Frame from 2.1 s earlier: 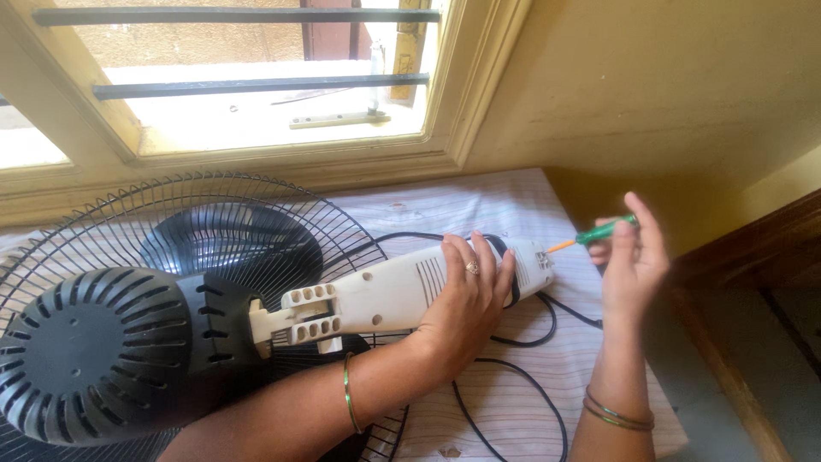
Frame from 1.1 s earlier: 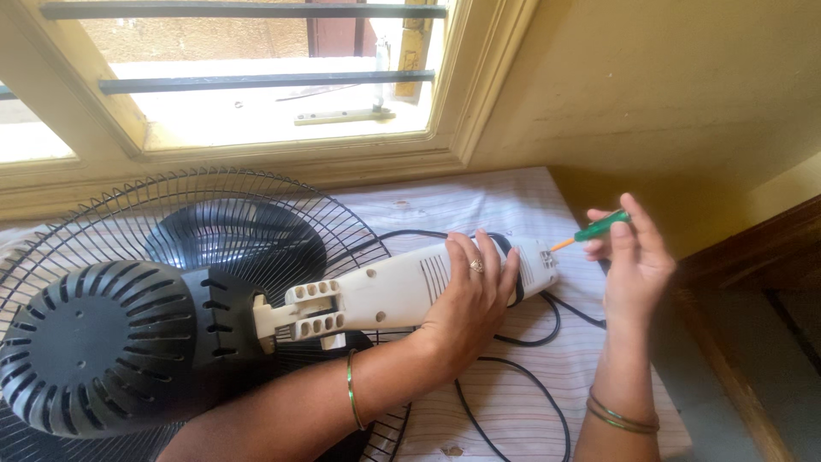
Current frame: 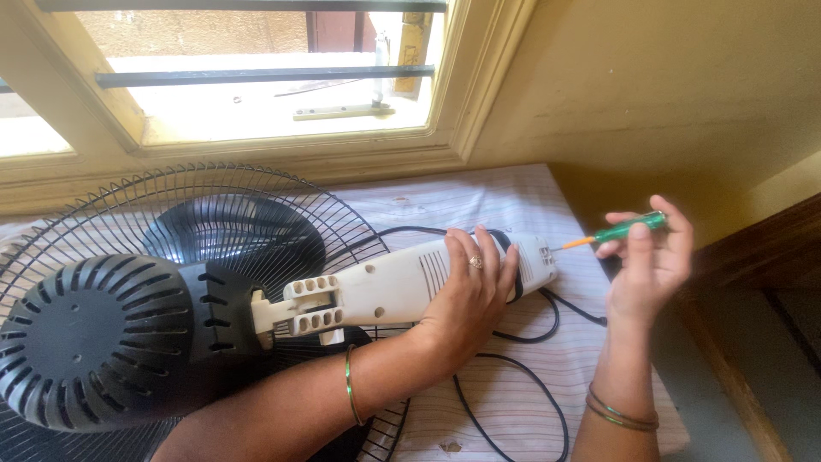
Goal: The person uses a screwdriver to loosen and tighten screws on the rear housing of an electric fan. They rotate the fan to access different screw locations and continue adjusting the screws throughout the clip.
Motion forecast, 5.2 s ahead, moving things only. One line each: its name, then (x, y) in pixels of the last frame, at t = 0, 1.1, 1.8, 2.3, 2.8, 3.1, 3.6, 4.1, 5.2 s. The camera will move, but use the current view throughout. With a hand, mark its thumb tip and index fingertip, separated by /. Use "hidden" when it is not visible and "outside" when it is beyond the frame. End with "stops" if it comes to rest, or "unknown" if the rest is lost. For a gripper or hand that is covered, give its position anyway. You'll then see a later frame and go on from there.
green-handled screwdriver with orange shaft: (608, 235) (587, 231) (584, 236) (584, 238) (612, 245) (596, 241) stops
right hand: (637, 221)/(649, 199) (624, 226)/(630, 197) (608, 225)/(617, 205) (611, 222)/(618, 227) (649, 230)/(646, 221) (628, 228)/(629, 217) (628, 220)/(631, 207) (638, 227)/(629, 206) (625, 218)/(634, 197)

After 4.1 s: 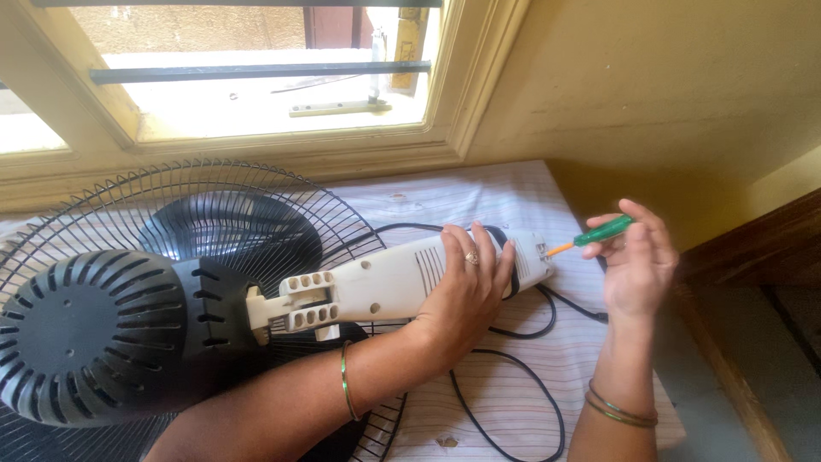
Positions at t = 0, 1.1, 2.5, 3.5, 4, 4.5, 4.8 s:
green-handled screwdriver with orange shaft: (586, 239) (588, 235) (583, 238) (621, 231) (589, 229) (577, 235) (574, 242)
right hand: (635, 224)/(626, 203) (622, 216)/(632, 194) (596, 221)/(629, 193) (656, 214)/(678, 193) (612, 214)/(630, 194) (608, 220)/(605, 207) (609, 217)/(607, 210)

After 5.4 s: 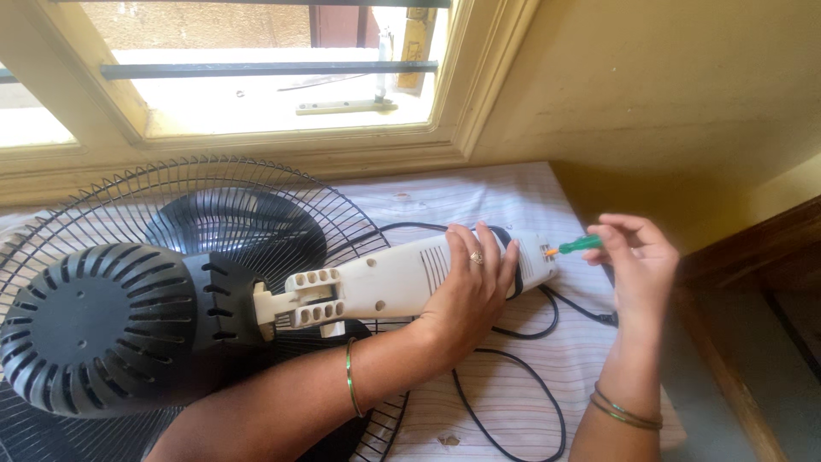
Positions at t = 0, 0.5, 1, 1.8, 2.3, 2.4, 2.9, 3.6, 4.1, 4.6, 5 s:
right hand: (603, 225)/(604, 217) (604, 228)/(605, 220) (596, 231)/(596, 223) (615, 240)/(603, 226) (599, 247)/(595, 226) (600, 246)/(596, 224) (604, 248)/(602, 221) (591, 245)/(587, 227) (595, 237)/(589, 226) (590, 238)/(589, 221) (594, 251)/(592, 217)

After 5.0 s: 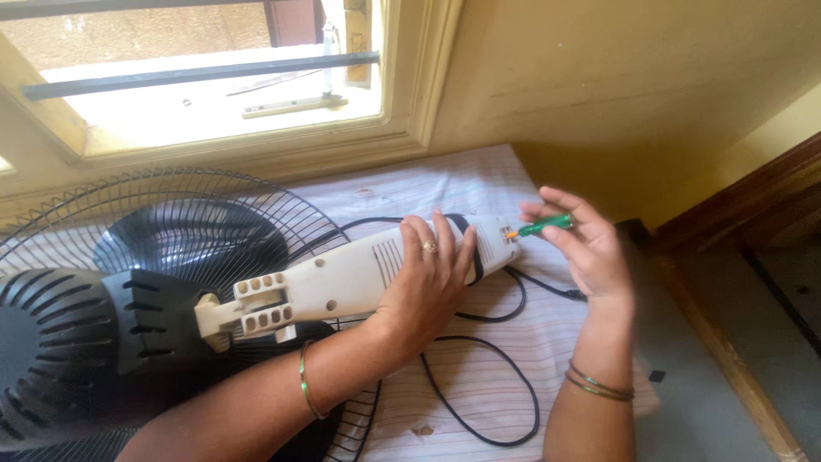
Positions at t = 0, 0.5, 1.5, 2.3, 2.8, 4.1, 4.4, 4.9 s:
left hand: (455, 278)/(467, 223) (460, 283)/(469, 225) (552, 154)/(529, 127) (486, 213)/(469, 214) (467, 210)/(461, 211) (468, 207)/(466, 209) (470, 198)/(466, 193) (530, 279)/(546, 252)
right hand: (547, 231)/(544, 197) (534, 232)/(533, 213) (591, 194)/(554, 155) (582, 199)/(550, 231) (542, 207)/(538, 191) (545, 222)/(542, 199) (538, 218)/(537, 198) (539, 206)/(536, 194)

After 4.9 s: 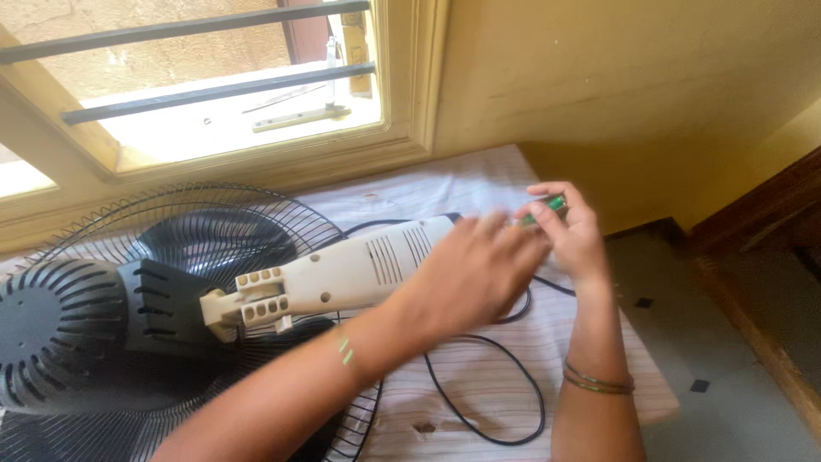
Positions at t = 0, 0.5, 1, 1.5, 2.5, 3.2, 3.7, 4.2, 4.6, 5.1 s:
green-handled screwdriver with orange shaft: (536, 213) (536, 219) (532, 217) (541, 217) (538, 220) (538, 212) (581, 208) (572, 211) (563, 209) (555, 211)
left hand: (518, 274)/(532, 246) (396, 366)/(396, 303) (399, 371)/(401, 312) (390, 374)/(389, 352) (383, 379)/(389, 354) (385, 360)/(386, 318) (385, 359)/(381, 329) stops
right hand: (535, 205)/(532, 193) (539, 206)/(536, 194) (526, 212)/(534, 198) (560, 196)/(554, 188) (561, 209)/(555, 194) (551, 199)/(553, 187) (624, 191)/(609, 191) (614, 190)/(596, 203) (600, 189)/(590, 191) (585, 192)/(576, 192)

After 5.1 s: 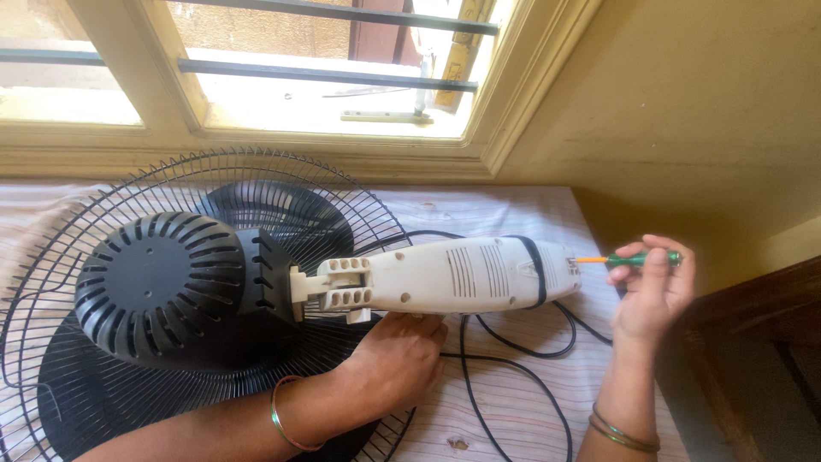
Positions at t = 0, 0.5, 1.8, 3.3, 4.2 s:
right hand: (659, 249)/(647, 247) (663, 248)/(651, 245) (663, 250)/(682, 232) (675, 248)/(695, 231) (683, 248)/(690, 231)

